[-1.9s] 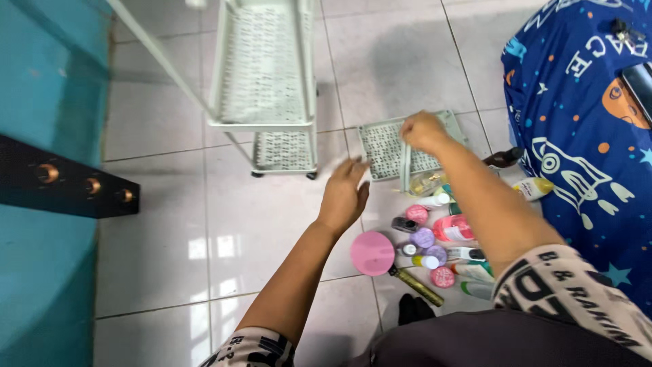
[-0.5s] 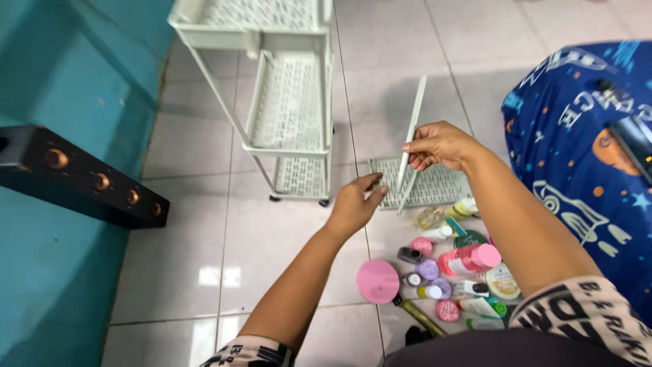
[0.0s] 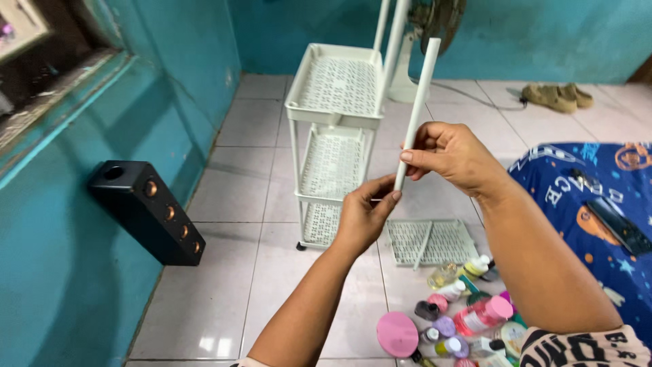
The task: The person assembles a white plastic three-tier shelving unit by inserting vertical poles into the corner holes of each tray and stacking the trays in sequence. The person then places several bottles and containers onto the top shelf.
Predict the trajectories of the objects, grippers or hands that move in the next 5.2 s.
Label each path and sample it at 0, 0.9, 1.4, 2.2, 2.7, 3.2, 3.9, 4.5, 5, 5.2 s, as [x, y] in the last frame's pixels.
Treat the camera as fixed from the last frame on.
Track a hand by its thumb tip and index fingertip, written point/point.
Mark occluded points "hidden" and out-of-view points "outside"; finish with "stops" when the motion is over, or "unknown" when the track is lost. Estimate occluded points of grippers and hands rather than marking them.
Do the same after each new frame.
white plastic shelving cart: [334, 153] [320, 168] [319, 182] [329, 177] [317, 166] [314, 168] [323, 171] stops
white plastic pole: [418, 114] [280, 58] [272, 54] [305, 50] [315, 64] [369, 61] [401, 91] hidden hidden hidden
white plastic pole: [423, 245] [423, 245] [423, 245] [423, 245] [423, 245] [423, 245] [423, 245] [423, 245] [406, 232] [395, 232]
left hand: [398, 195]/[397, 178] [302, 147]/[284, 129] [319, 140]/[295, 111] [335, 150]/[318, 137] [338, 156]/[290, 121] [370, 167]/[323, 127] [354, 170]/[326, 133] [361, 225]/[360, 210] [349, 213]/[347, 197] [350, 207]/[348, 191]
right hand: [406, 156]/[404, 150] [288, 72]/[289, 56] [276, 89]/[283, 86] [306, 31]/[310, 74] [320, 77]/[316, 77] [371, 59]/[362, 85] [405, 80]/[406, 91] [411, 250]/[402, 249] [406, 244]/[402, 245] [400, 241]/[398, 239]

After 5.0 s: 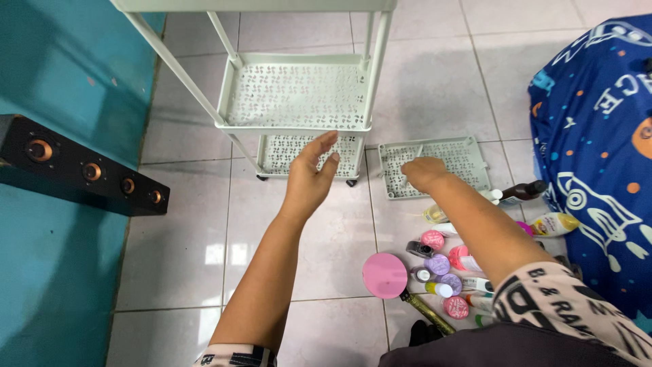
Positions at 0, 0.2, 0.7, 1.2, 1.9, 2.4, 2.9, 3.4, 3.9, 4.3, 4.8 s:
white plastic shelving cart: [297, 92] [297, 92] [297, 92] [297, 92] [289, 133] [292, 132] [275, 133] [295, 127] [287, 129] [274, 120] [290, 117]
white plastic pole: [415, 165] [400, 175] [347, 13] outside hidden hidden hidden hidden hidden hidden hidden
left hand: [337, 156]/[335, 132] [336, 153]/[333, 126] [331, 145]/[338, 118] [192, 60]/[137, 20] [177, 66]/[117, 5] [180, 82]/[136, 13] [187, 80]/[144, 22] [163, 75]/[115, 9] [122, 63]/[66, 3] [155, 113]/[40, 81] [391, 227]/[402, 197]
right hand: [413, 176]/[408, 177] [406, 182]/[404, 178] [337, 5]/[327, 16] outside outside unknown

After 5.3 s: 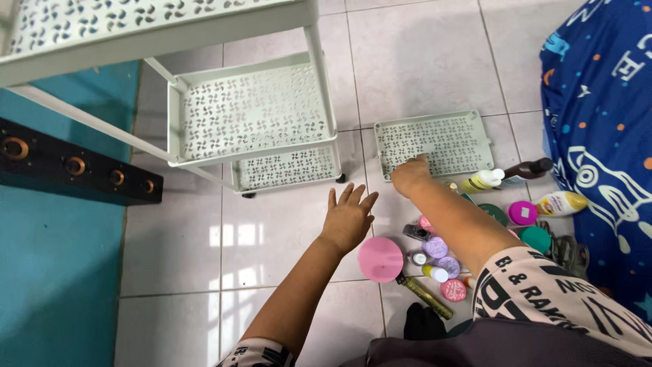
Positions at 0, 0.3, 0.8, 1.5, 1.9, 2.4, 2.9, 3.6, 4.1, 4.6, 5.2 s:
white plastic shelving cart: [250, 107] [250, 107] [250, 107] [250, 107] [250, 107] [250, 107] [250, 107] [250, 107] [250, 107] [239, 99] [240, 97]
white perforated tray: [433, 146] [433, 142] [471, 117] [611, 159] hidden hidden hidden hidden hidden hidden hidden
left hand: [370, 218]/[375, 193] [367, 216]/[369, 190] [378, 160]/[365, 139] [429, 182]/[421, 122] [389, 230]/[370, 117] unknown
right hand: [405, 179]/[405, 180] [399, 174]/[401, 179] [415, 162]/[414, 157] outside outside unknown

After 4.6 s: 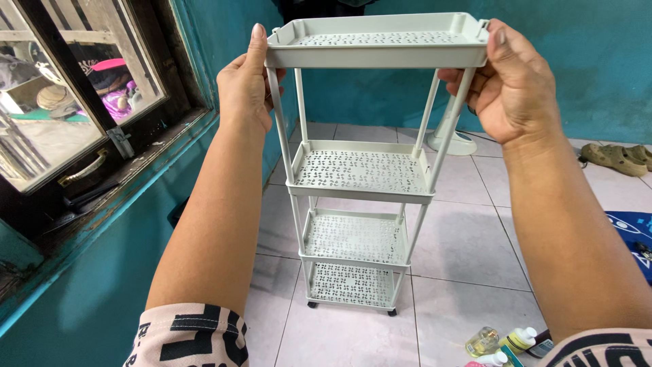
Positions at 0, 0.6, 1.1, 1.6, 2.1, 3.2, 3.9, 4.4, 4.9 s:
white plastic shelving cart: [357, 209] [356, 209] [355, 210] [356, 191] [358, 204] [411, 207] [425, 211] [419, 210] [416, 212]
white plastic pole: [451, 127] [451, 127] [451, 127] [448, 105] [373, 97] stops
white plastic pole: [280, 124] [280, 124] [280, 124] [267, 122] [345, 145] [549, 157] stops
white perforated tray: [377, 41] [373, 40] [374, 50] [362, 22] [343, 24] [414, 39] [492, 37] [475, 37] [472, 43]
left hand: [261, 28]/[274, 52] [265, 30]/[274, 50] [261, 33]/[275, 57] [274, 95]/[280, 84] [365, 124]/[366, 111] [409, 85]/[415, 68] [367, 103]/[361, 85] [352, 62]/[338, 44] [368, 58]/[369, 39]
right hand: [504, 28]/[474, 27] [494, 32]/[471, 25] [492, 42]/[447, 59] [453, 69]/[449, 64] [367, 100]/[373, 86] [461, 31]/[456, 30] [506, 66]/[522, 64] [533, 57]/[549, 45] unknown

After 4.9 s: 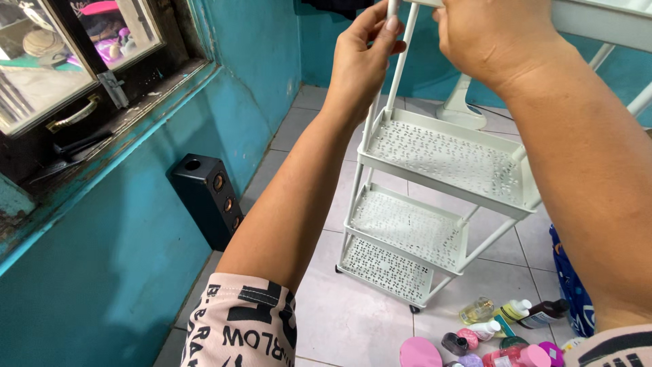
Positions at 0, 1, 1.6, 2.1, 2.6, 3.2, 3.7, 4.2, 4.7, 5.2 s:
white plastic shelving cart: [428, 183] [439, 197] [415, 203] [415, 203] [392, 183] [441, 177] [494, 182] [494, 195] [544, 112] [544, 112]
white perforated tray: [535, 13] [590, 30] stops
left hand: [395, 20]/outside [382, 35]/[386, 30] outside [287, 47]/[278, 16] [353, 179]/[345, 155] [410, 141]/[401, 119] [451, 138]/[438, 120] [442, 141]/[434, 145] [492, 229]/[500, 207] [540, 286]/[548, 282]

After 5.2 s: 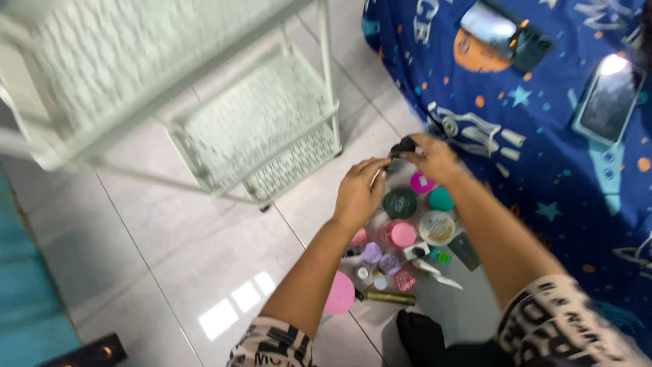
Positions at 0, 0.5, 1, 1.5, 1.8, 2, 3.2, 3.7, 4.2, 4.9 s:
dark brown bottle: [401, 153] [509, 88] hidden hidden hidden hidden hidden hidden hidden hidden
white bottle with yellow cap: [432, 177] [432, 177] [432, 177] [432, 177] [432, 177] [432, 177] [432, 177] [432, 177] [441, 197] [521, 160]
left hand: [383, 175]/[388, 163] [495, 167]/[469, 91] unknown
right hand: [402, 158]/[407, 141] [546, 74]/[544, 47] unknown

